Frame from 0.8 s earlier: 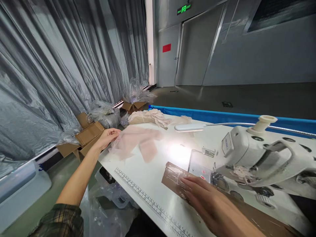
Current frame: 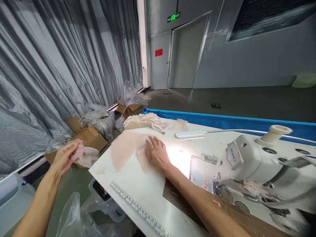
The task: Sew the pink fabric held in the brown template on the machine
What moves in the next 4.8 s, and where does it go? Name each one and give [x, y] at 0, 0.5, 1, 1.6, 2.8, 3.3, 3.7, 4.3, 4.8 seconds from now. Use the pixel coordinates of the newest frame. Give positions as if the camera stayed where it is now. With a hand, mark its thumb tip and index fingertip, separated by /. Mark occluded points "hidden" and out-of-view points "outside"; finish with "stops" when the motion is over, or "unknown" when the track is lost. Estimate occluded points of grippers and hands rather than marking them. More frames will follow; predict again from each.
sheer pink fabric piece: [84, 155] [178, 196] outside [217, 223] hidden [219, 223] [193, 216] [196, 206] [197, 209]
left hand: [83, 143]/[82, 142] [182, 193]/[177, 198] [213, 220]/[201, 208] [200, 179]/[193, 181] [208, 166]/[212, 171] [200, 230]/[208, 208] [197, 198]/[193, 195] [192, 196]/[188, 172] [193, 203]/[186, 175]
right hand: [146, 149]/[145, 141] [172, 206]/[171, 172] outside [236, 210]/[239, 217] unknown

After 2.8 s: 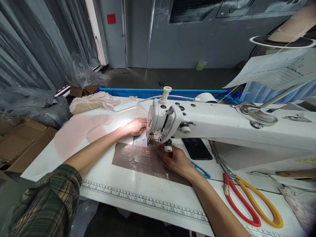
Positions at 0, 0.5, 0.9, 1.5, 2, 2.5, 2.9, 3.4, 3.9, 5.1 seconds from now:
sheer pink fabric piece: hidden [145, 161] [130, 165] [136, 157] [136, 159] [136, 158] [136, 157] [136, 156] [140, 154] [141, 154]
left hand: [145, 128]/[148, 130] [135, 171]/[141, 155] [130, 152]/[134, 151] [132, 152]/[131, 137] [133, 156]/[131, 139] [132, 156]/[130, 139] [132, 157]/[130, 139] [136, 147]/[135, 144] [144, 147]/[146, 143] [144, 152]/[144, 154]

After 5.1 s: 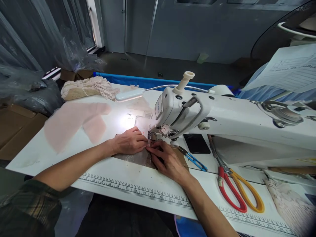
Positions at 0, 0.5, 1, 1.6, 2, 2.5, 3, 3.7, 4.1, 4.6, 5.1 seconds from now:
sheer pink fabric piece: [141, 146] [142, 145] [141, 142] [139, 141] [139, 143] [141, 145] [140, 144] [142, 138] [142, 135] [142, 132] [142, 127]
left hand: [145, 145]/[144, 146] [145, 148]/[147, 141] [147, 143]/[147, 136] [142, 158]/[140, 157] [142, 157]/[140, 158] [142, 158]/[143, 158] [139, 159]/[140, 160] [139, 166]/[138, 161] [141, 163]/[142, 156] [142, 161]/[145, 151] [142, 158]/[146, 144]
right hand: [152, 154]/[145, 149] [153, 153]/[147, 146] [156, 150]/[149, 142] [166, 143]/[161, 147] [162, 142]/[158, 144] [154, 149]/[148, 142] [154, 150]/[147, 143] [154, 153]/[146, 146] [153, 148]/[148, 141] [154, 149]/[148, 141] [155, 149]/[147, 143]

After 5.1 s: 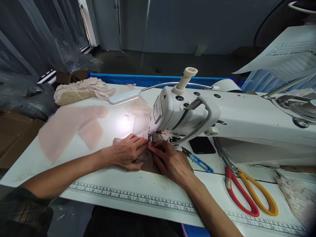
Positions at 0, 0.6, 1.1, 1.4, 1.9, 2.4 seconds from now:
sheer pink fabric piece: [141, 130] [141, 125] [140, 123] [140, 122] [138, 120] [138, 118]
left hand: [143, 163]/[147, 147] [143, 159]/[147, 141] [144, 159]/[146, 140] [144, 158]/[147, 137] [145, 156]/[150, 127] [146, 154]/[149, 127]
right hand: [155, 153]/[148, 146] [159, 151]/[151, 144] [164, 145]/[157, 142] stops

